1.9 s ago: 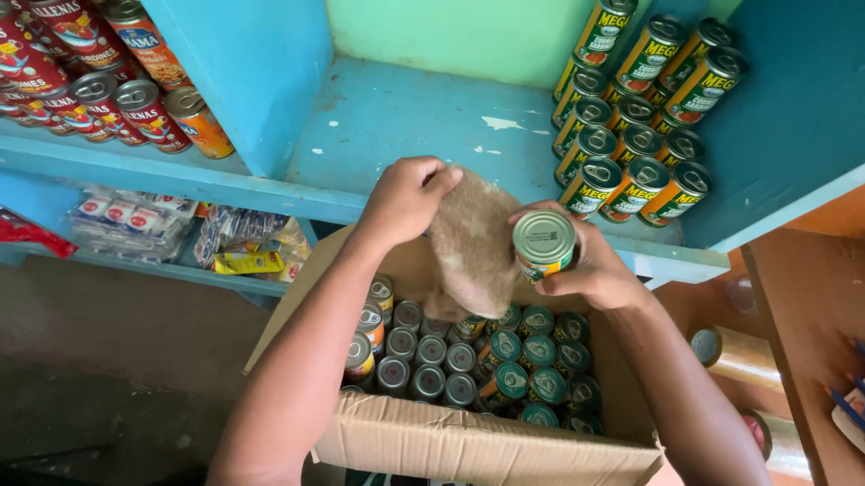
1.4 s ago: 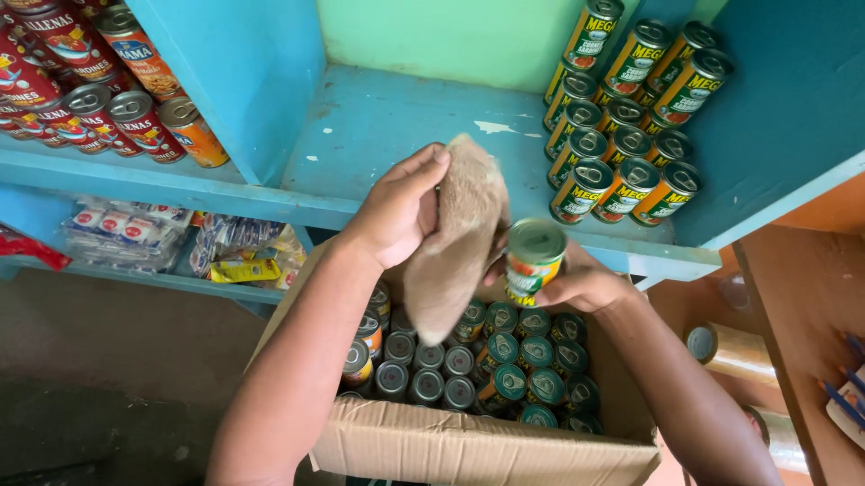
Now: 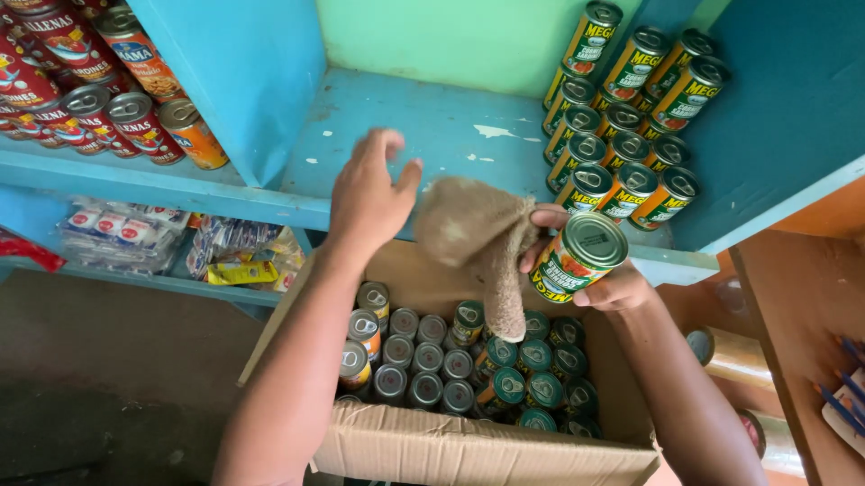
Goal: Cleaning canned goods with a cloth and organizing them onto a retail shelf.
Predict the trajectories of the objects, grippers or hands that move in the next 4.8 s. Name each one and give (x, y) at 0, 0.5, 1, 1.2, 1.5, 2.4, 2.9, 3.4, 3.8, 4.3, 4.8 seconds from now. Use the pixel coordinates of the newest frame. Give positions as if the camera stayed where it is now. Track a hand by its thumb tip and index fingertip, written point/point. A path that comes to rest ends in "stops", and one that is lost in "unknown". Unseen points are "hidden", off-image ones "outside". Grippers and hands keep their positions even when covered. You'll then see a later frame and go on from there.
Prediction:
brown cloth: (480, 243) (504, 276) (427, 339) (427, 339) (427, 339) (428, 318) (483, 274) (487, 236) (490, 262) (491, 267) (477, 246)
green Mega sardine can: (578, 257) (580, 252) (582, 244) (540, 254) (475, 365) (452, 373) (569, 242) (554, 191) (546, 198) (538, 206) (524, 217)
left hand: (424, 160)/(411, 145) (539, 247)/(534, 199) (504, 234)/(509, 236) (483, 213)/(486, 212) (467, 198)/(462, 200) (470, 194)/(473, 191) (512, 263)/(538, 160) (519, 212)/(496, 176) (503, 216)/(501, 203) (512, 218)/(523, 208) (489, 194)/(488, 187)
right hand: (579, 308)/(536, 222) (584, 303)/(548, 207) (580, 295)/(558, 216) (538, 301)/(508, 248) (502, 369)/(460, 348) (485, 379)/(424, 363) (559, 295)/(521, 203) (539, 226)/(560, 153) (528, 225)/(541, 173) (524, 227)/(529, 179) (505, 235)/(513, 191)

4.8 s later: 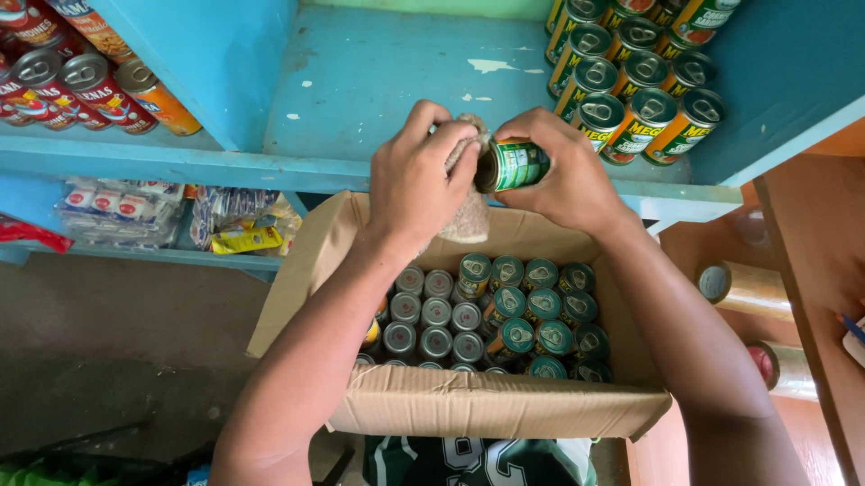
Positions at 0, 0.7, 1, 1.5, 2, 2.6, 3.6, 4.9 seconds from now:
brown cloth: (464, 203) (467, 198) (479, 230) (476, 219) (485, 211) (453, 244) (450, 251) (441, 235)
green Mega sardine can: (514, 166) (513, 166) (522, 155) (514, 165) (539, 103) (540, 107) (547, 46) outside
left hand: (474, 144)/(471, 135) (477, 144)/(473, 137) (500, 168)/(505, 166) (494, 160)/(494, 151) (476, 136)/(475, 126) (480, 172)/(482, 160) (492, 186)/(493, 159) (481, 179)/(481, 159)
right hand: (495, 187)/(499, 138) (490, 192)/(505, 138) (500, 177)/(511, 125) (490, 188)/(495, 131) (568, 116)/(567, 62) (561, 118)/(556, 72) (552, 67)/outside outside

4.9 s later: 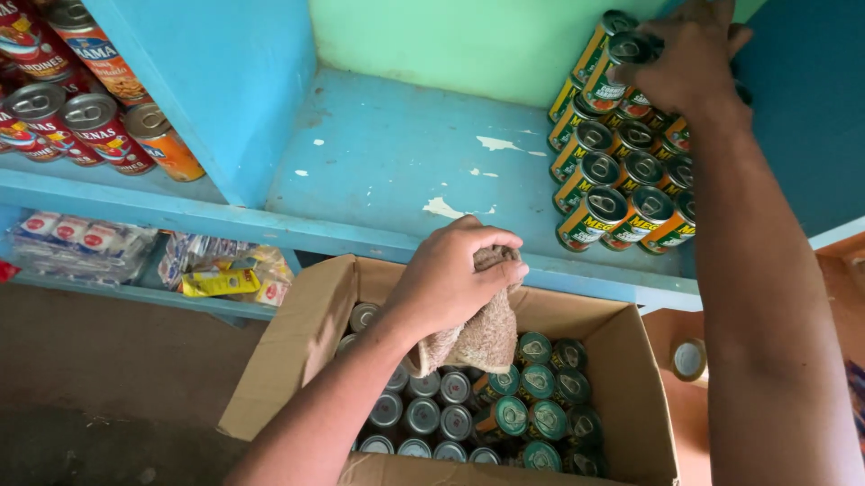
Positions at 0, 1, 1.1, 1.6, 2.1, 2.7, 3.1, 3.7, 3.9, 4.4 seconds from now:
brown cloth: (476, 324) (477, 329) (478, 330) (481, 339) (506, 345) (491, 352) stops
left hand: (519, 269)/(516, 247) (520, 276)/(515, 254) (521, 277)/(515, 257) (525, 286)/(526, 263) (547, 305)/(550, 279) (535, 313)/(539, 285) stops
right hand: (616, 74)/(643, 24) (613, 80)/(640, 34) (612, 78)/(633, 39) (621, 92)/(643, 39) outside outside outside outside outside outside

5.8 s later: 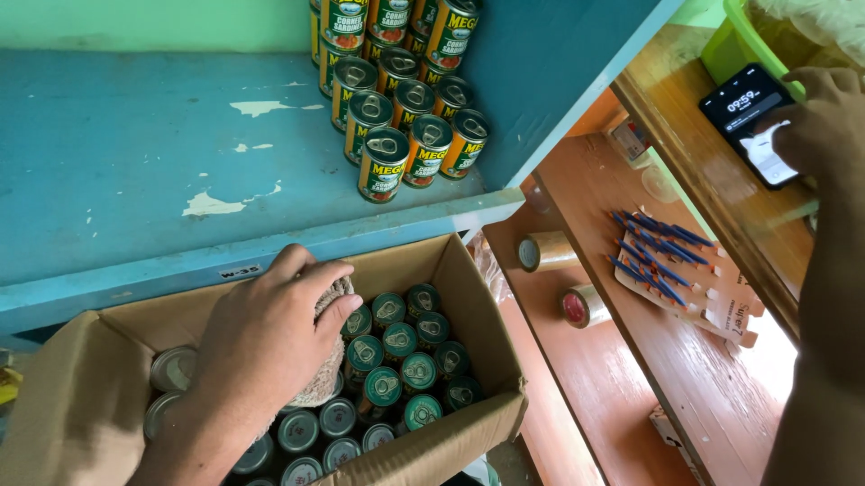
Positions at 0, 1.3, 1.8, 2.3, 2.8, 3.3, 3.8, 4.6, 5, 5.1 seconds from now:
brown cloth: (324, 358) (321, 370) (320, 373) (320, 375) (318, 376) hidden hidden hidden hidden hidden
left hand: (349, 299)/(342, 270) (352, 304)/(346, 276) (353, 304)/(346, 276) (351, 305)/(344, 279) (349, 307)/(343, 277) (353, 402)/(387, 340) (321, 375)/(381, 323) (356, 352)/(365, 333) (345, 358)/(372, 334) (339, 362)/(373, 333)
right hand: (791, 128)/(761, 126) (793, 136)/(778, 100) (799, 133)/(779, 86) (789, 138)/(763, 83) (756, 123)/(736, 86) (785, 105)/(781, 63) (740, 117)/(732, 81) (779, 143)/(763, 110) (806, 124)/(783, 104) (813, 136)/(791, 121)

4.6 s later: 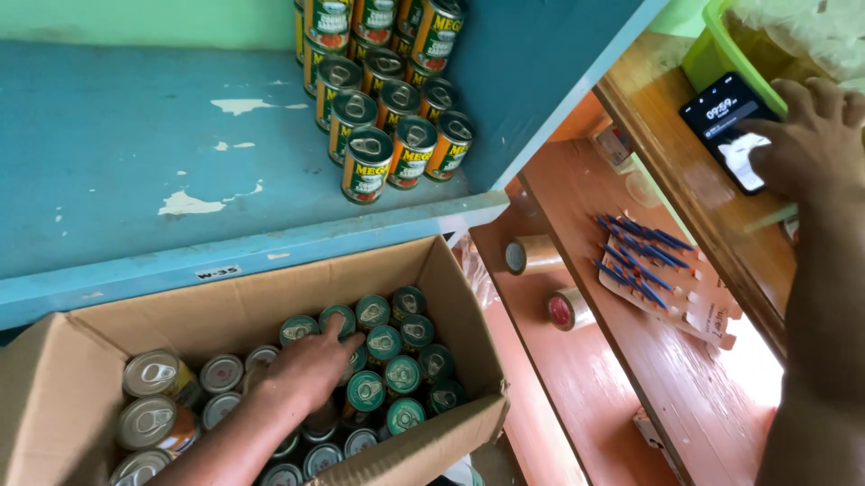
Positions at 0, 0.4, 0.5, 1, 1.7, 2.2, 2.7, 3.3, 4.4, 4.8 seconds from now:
brown cloth: hidden hidden hidden hidden hidden hidden hidden hidden (277, 328) (253, 282)
green Mega sardine can: (364, 394) (364, 394) (364, 394) (364, 394) (364, 394) (364, 394) (364, 394) (364, 394) (341, 231) (334, 230)
left hand: (341, 357)/(351, 338) (330, 363)/(358, 339) (323, 367)/(358, 338) (326, 367)/(358, 338) (320, 370)/(360, 336) (318, 366)/(357, 335) (321, 363)/(347, 345) (347, 357)/(355, 350) (291, 292)/(224, 191) (272, 225)/(236, 184)
right hand: (759, 154)/(743, 122) (784, 137)/(763, 116) (791, 148)/(770, 133) (790, 170)/(767, 153) (768, 165)/(751, 131) (789, 161)/(767, 144) (811, 130)/(796, 114) (499, 218)/(499, 220) (358, 229)/(325, 213) (312, 316)/(301, 238)

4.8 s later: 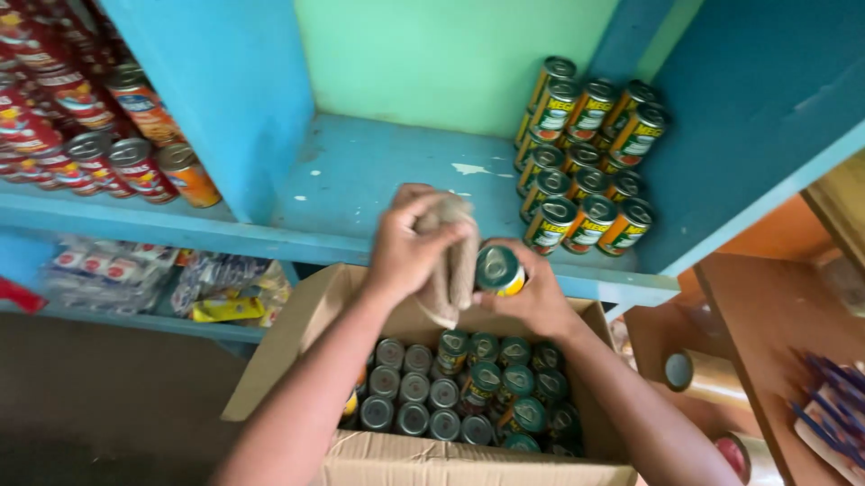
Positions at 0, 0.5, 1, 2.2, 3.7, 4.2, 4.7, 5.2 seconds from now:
brown cloth: (449, 259) (469, 282) (468, 274) (463, 263) (526, 279) (516, 281) (491, 281) (491, 264)
green Mega sardine can: (500, 270) (510, 263) (532, 258) (533, 242) (495, 255) (483, 252) (467, 254) (482, 229)
left hand: (472, 227)/(460, 200) (498, 256)/(498, 241) (509, 268)/(525, 265) (464, 214)/(462, 209) (538, 251)/(548, 229) (507, 244)/(514, 222) (483, 231)/(494, 220) (507, 218)/(521, 209)
right hand: (470, 306)/(481, 251) (481, 277)/(505, 234) (507, 257)/(535, 228) (499, 261)/(549, 220) (490, 257)/(507, 228) (488, 258)/(508, 219) (486, 275)/(503, 216) (509, 242)/(522, 215)

